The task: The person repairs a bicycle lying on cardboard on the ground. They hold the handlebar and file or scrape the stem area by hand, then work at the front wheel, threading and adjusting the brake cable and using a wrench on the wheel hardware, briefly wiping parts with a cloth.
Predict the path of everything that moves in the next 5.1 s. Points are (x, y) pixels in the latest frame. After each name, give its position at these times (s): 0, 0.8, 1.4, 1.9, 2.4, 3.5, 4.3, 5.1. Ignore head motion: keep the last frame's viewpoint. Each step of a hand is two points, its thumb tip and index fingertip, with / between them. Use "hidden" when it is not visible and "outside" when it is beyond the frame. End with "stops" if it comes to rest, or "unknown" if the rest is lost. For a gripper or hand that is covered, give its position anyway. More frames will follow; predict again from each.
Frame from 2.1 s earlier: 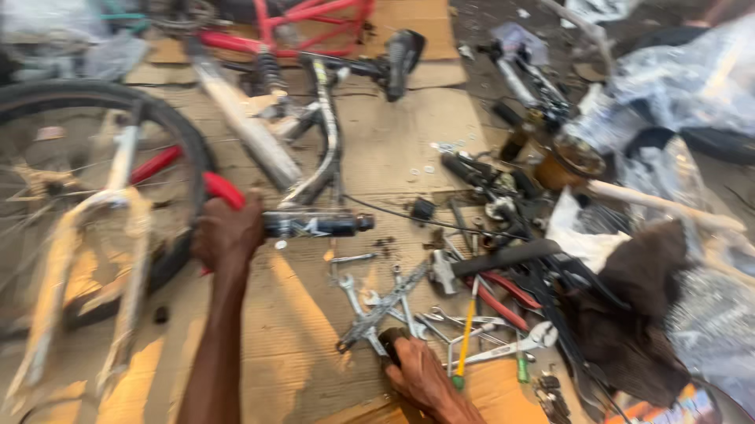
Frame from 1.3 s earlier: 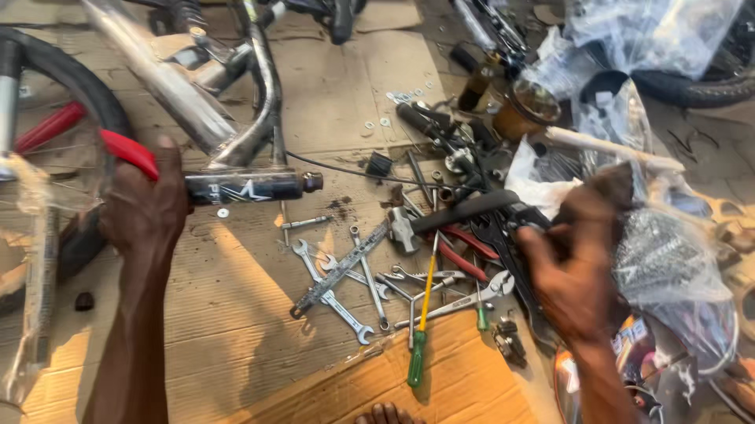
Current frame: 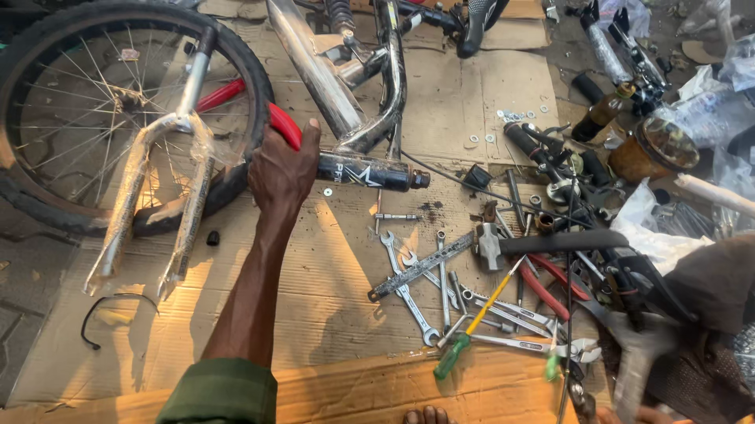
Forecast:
large flat black wrench: (637, 359) (541, 210) (451, 264) (454, 270) (450, 263) (433, 289) (485, 261) (471, 259)
left hand: (314, 123)/(290, 146) (322, 132)/(308, 155) (320, 131)/(307, 165) (297, 123)/(311, 153) (292, 115)/(306, 151) (312, 121)/(299, 151) (296, 135)/(315, 156) (300, 122)/(320, 164)
right hand: (552, 367)/(561, 358) (517, 228)/(527, 201) (446, 276)/(441, 257) (448, 270)/(440, 256) (442, 258)/(439, 262) (426, 285)/(429, 269) (469, 246)/(464, 248) (455, 243)/(459, 257)

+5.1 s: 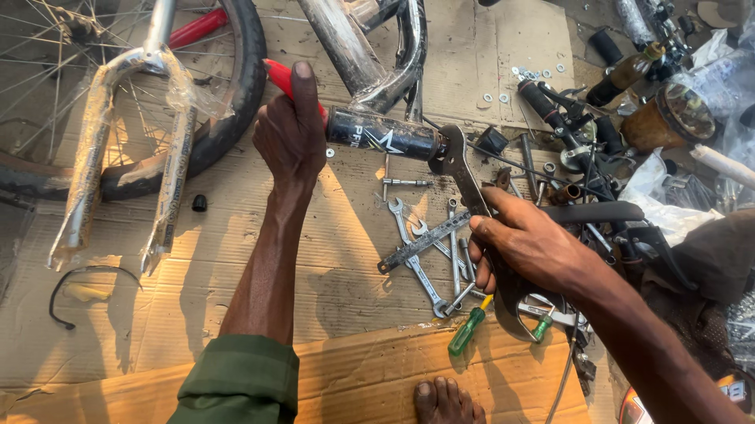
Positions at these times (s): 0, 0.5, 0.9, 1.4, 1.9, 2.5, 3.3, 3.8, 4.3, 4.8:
bicycle frame with red sawn-off fork: (366, 97) (367, 95) (368, 96) (365, 117) (360, 120) (351, 124) (351, 121) (348, 121) (348, 122) (354, 124)
large flat black wrench: (486, 230) (487, 230) (485, 227) (459, 246) (466, 244) (416, 254) (555, 243) (558, 255) stops
flat metal saw blade: (426, 241) (426, 241) (426, 241) (426, 241) (426, 241) (426, 241) (426, 241) (438, 225) (451, 209) (443, 186)
left hand: (300, 69)/(319, 120) (303, 67)/(319, 120) (314, 68)/(315, 107) (314, 100)/(312, 126) (310, 107)/(306, 132) (310, 96)/(290, 109) (302, 94)/(290, 119) (294, 96)/(289, 126) (296, 94)/(288, 127) (309, 90)/(299, 133)
right hand: (469, 213)/(471, 227) (469, 213)/(476, 225) (467, 209)/(473, 227) (443, 232)/(448, 212) (431, 242)/(443, 252) (392, 252)/(398, 256) (545, 259)/(558, 241) (447, 241)/(439, 234) (451, 235)/(450, 206) (453, 247)/(458, 216)

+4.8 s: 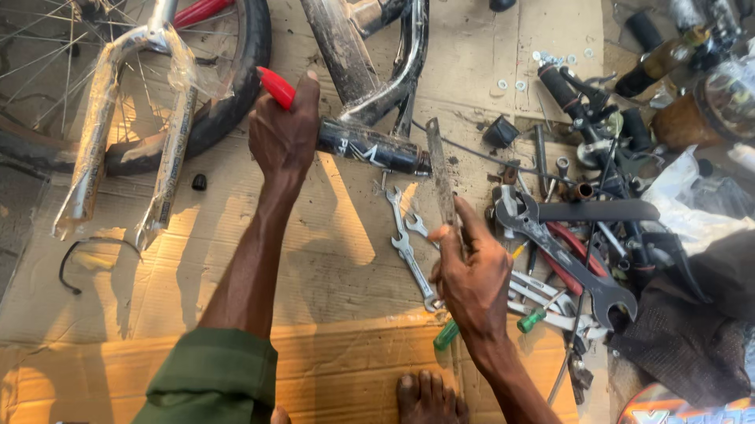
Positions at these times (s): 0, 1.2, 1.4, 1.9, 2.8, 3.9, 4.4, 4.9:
bicycle frame with red sawn-off fork: (357, 108) (375, 108) (375, 108) (365, 102) (366, 110) stops
flat metal saw blade: (441, 177) (438, 164) (437, 177) (430, 173) (431, 147) (433, 151) (432, 136) (432, 145)
left hand: (312, 72)/(303, 115) outside unknown
right hand: (453, 240)/(462, 209) (447, 229)/(460, 202) (442, 224)/(459, 194) (430, 220)/(447, 183) (436, 201)/(448, 172) (443, 204)/(452, 174) (440, 192)/(449, 162) (438, 196)/(451, 165)

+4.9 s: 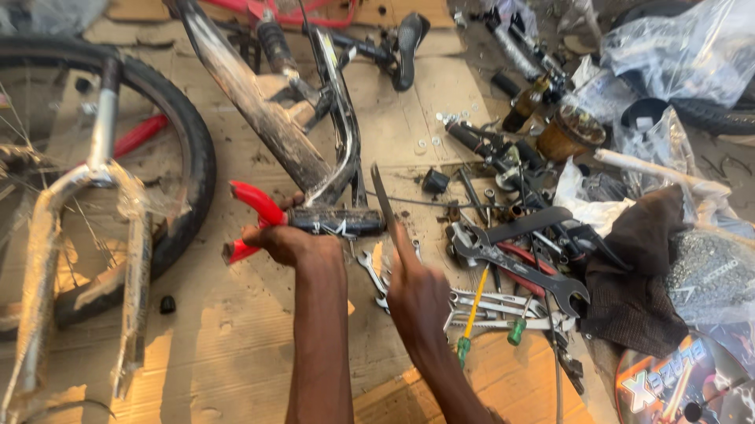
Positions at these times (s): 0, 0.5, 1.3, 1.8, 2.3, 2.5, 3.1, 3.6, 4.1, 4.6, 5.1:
flat metal saw blade: (385, 206) (392, 220) (388, 207) (384, 196) (394, 216) (382, 191) (393, 225) (383, 195) (390, 207) (389, 210) (383, 194)

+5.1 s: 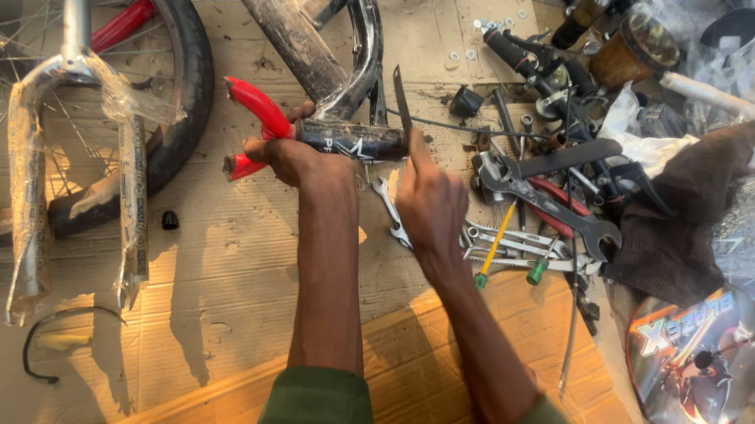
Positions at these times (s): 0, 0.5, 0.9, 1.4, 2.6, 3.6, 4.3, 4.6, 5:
flat metal saw blade: (405, 115) (414, 145) (415, 140) (405, 115) (411, 137) (404, 116) stops

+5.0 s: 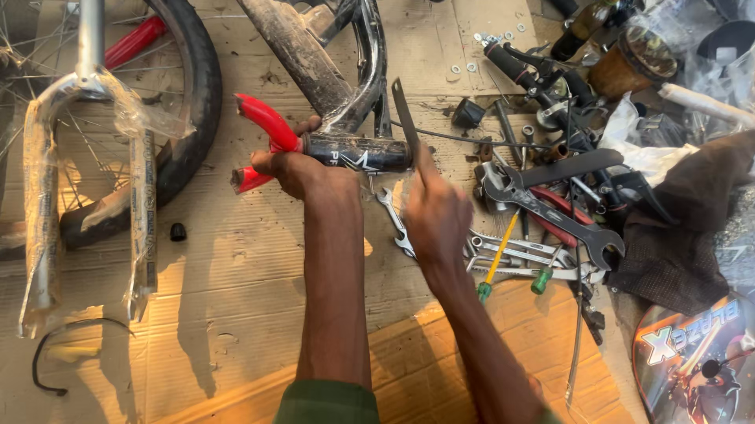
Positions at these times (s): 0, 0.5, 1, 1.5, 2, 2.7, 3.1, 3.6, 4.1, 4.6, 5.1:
flat metal saw blade: (408, 126) (414, 139) (417, 148) (406, 124) (413, 145) (410, 134) (414, 145) (414, 139) (409, 124) (412, 137) (412, 137)

